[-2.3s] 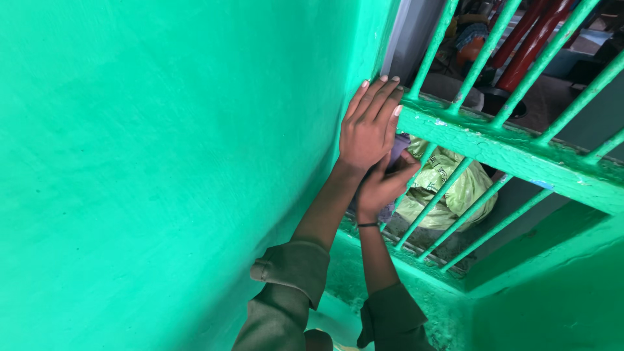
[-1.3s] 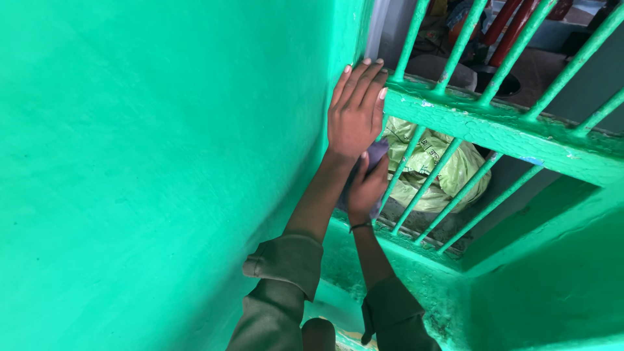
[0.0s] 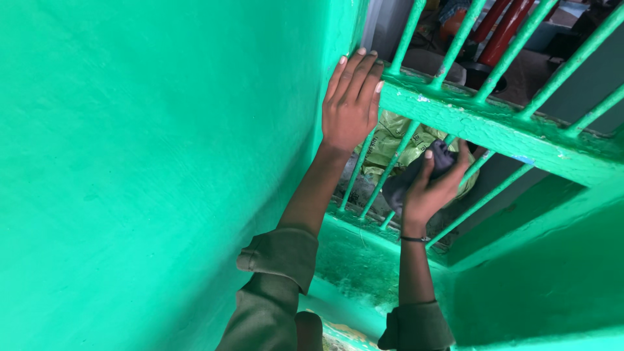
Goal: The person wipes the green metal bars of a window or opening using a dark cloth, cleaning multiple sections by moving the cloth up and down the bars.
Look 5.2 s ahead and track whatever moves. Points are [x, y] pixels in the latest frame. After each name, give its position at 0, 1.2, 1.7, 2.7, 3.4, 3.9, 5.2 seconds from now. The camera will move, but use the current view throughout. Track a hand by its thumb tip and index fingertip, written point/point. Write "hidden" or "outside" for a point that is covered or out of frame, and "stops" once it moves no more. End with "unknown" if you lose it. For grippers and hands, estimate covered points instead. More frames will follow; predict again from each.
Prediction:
dark purple cloth: [414, 175] [420, 194] [419, 191] [443, 159] [429, 170] [412, 182] [425, 167]
right hand: [433, 151]/[463, 144] [430, 162]/[468, 156] [435, 162]/[460, 181] [435, 156]/[469, 143] [437, 159]/[450, 158] [417, 171]/[436, 173] [438, 144]/[456, 143]

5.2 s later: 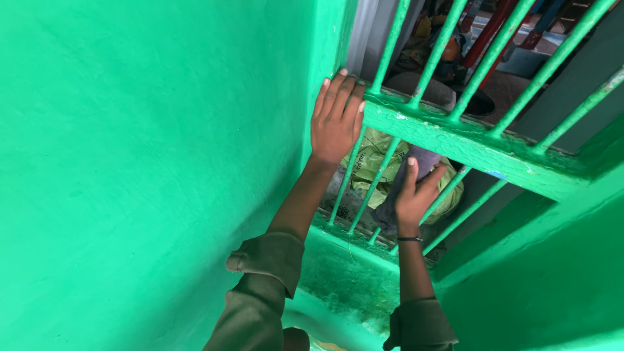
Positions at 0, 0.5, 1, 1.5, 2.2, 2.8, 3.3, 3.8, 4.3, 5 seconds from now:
dark purple cloth: [403, 180] [379, 214] [369, 231] [446, 211] [431, 198] [430, 199] [437, 197] [421, 206] [406, 228] [464, 228]
left hand: [362, 103]/[361, 85] [362, 104]/[360, 87] [360, 105]/[358, 87] [367, 102]/[366, 83] [358, 99]/[357, 81] [362, 101]/[360, 85] [387, 71]/[380, 54] [381, 73]/[377, 70] stops
right hand: [414, 159]/[431, 158] [387, 201]/[392, 203] [376, 219]/[382, 220] [459, 204]/[465, 199] [445, 176]/[464, 167] [446, 177]/[474, 166] [449, 180]/[477, 170] [437, 190]/[456, 182] [425, 206]/[439, 197] [476, 206]/[486, 199]

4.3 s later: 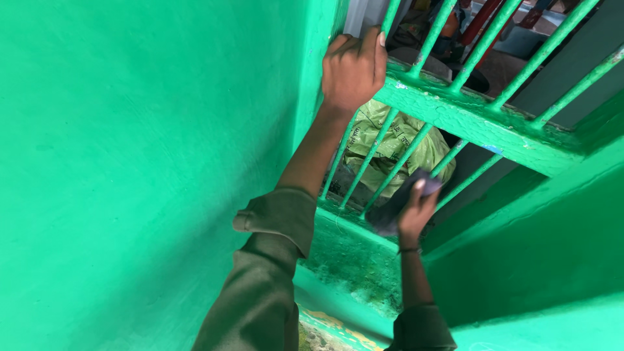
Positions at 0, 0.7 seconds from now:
dark purple cloth: [401, 203] [460, 202]
right hand: [421, 181]/[435, 172] [474, 180]/[484, 173]

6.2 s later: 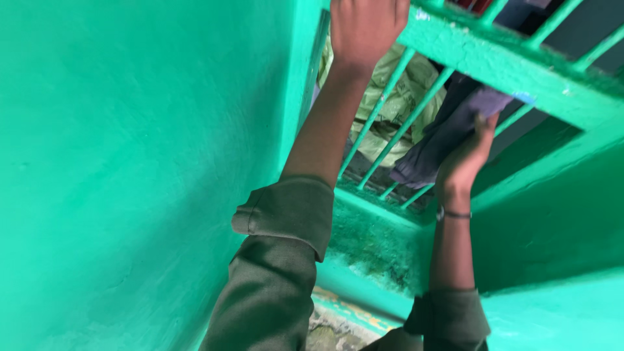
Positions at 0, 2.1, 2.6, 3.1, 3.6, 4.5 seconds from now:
dark purple cloth: [449, 132] [389, 197] [371, 152] [403, 118] [398, 116] [404, 112]
right hand: [480, 116]/[494, 92] [401, 185]/[405, 178] [389, 127]/[394, 127] [428, 82]/[434, 65] [427, 84]/[433, 71] [422, 83]/[434, 73]

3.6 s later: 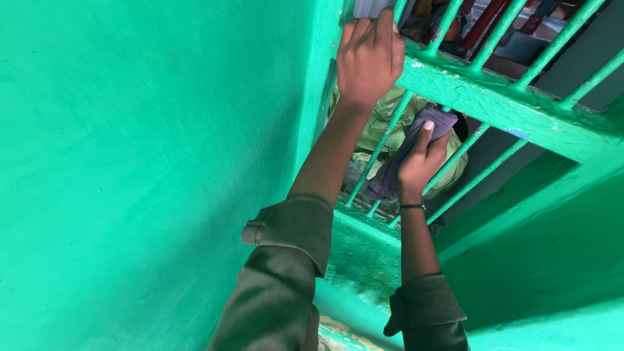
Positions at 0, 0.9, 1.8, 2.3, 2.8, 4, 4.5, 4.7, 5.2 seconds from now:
dark purple cloth: [405, 151] [409, 148] [407, 149] [363, 209] [364, 180] [361, 170] [349, 189] [349, 147] [362, 117]
left hand: [392, 28]/[391, 19] [381, 42]/[384, 7] [400, 11]/[393, 10] unknown
right hand: [430, 123]/[436, 111] [426, 123]/[436, 114] [428, 127]/[432, 120] [370, 197]/[380, 194] [376, 157]/[383, 161] [374, 152]/[383, 144] [351, 183]/[363, 184] [353, 135]/[377, 131] [352, 123]/[376, 108]

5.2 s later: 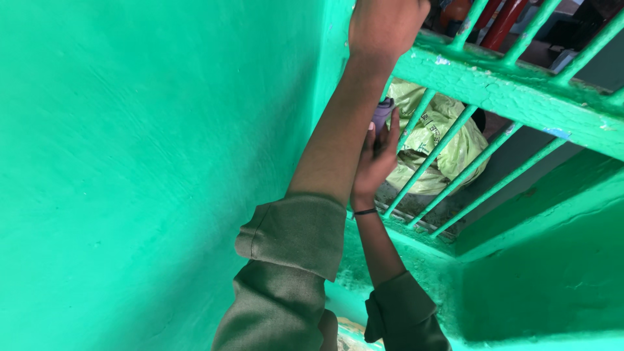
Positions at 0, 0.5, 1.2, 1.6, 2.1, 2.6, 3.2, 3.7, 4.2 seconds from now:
dark purple cloth: [381, 117] [373, 113] [384, 100] [381, 103] [398, 110] [396, 99] [390, 97] [378, 119] [379, 111]
left hand: outside/[406, 4] outside outside outside outside [412, 3]/outside outside [407, 1]/outside outside
right hand: [371, 125]/[397, 107] [364, 116]/[394, 101] [394, 94]/[397, 90] [386, 108]/[381, 103] [400, 105]/[400, 106] [387, 92]/[382, 89] [379, 97]/[389, 91] [371, 120]/[375, 120] [377, 103]/[391, 88]

